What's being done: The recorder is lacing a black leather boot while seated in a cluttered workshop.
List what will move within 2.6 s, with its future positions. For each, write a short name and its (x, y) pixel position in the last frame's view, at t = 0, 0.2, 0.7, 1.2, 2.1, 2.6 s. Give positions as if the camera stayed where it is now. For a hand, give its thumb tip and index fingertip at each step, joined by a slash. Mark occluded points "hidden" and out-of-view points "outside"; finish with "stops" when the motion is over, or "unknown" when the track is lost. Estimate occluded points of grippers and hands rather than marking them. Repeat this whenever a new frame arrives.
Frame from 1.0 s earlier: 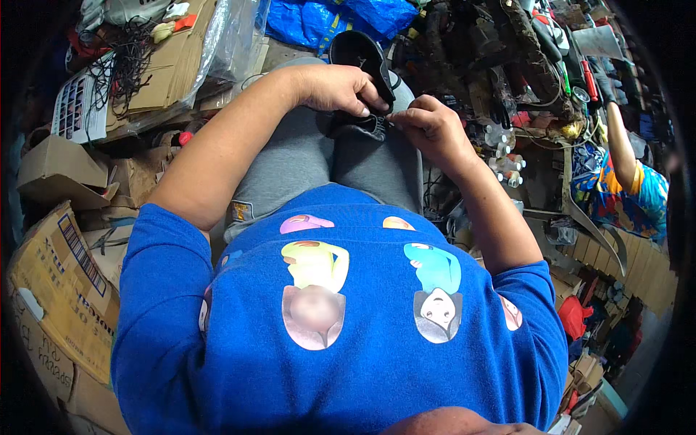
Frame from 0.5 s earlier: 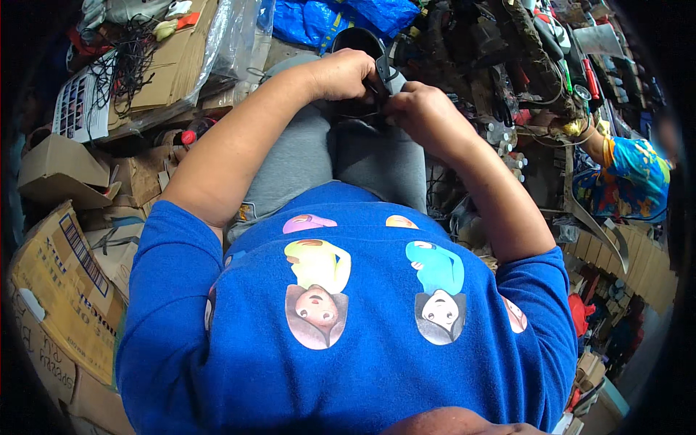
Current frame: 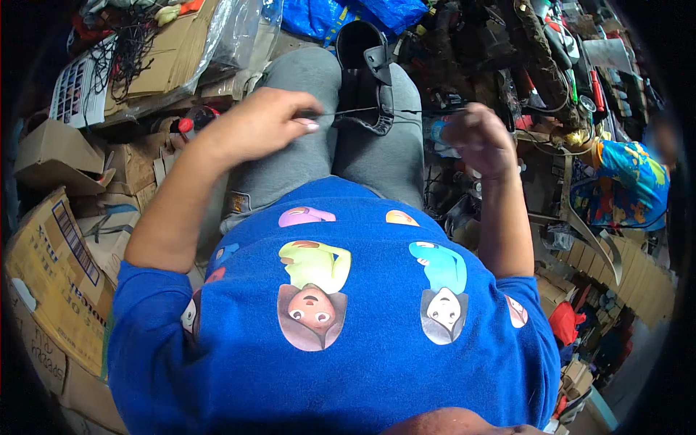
thin black lace: (364, 110) (376, 105) (339, 90) (301, 73) (402, 108) (400, 108)
left hand: (315, 129)/(318, 112) (274, 73)/(259, 79) (265, 25)/(255, 58) (361, 138)/(375, 109) (356, 70)/(364, 44) (383, 89)/(387, 79)
right hand: (488, 118)/(463, 107) (567, 143)/(535, 91) (449, 149)/(457, 156) (457, 100)/(457, 90) (423, 116)/(411, 104) (420, 119)/(408, 106)

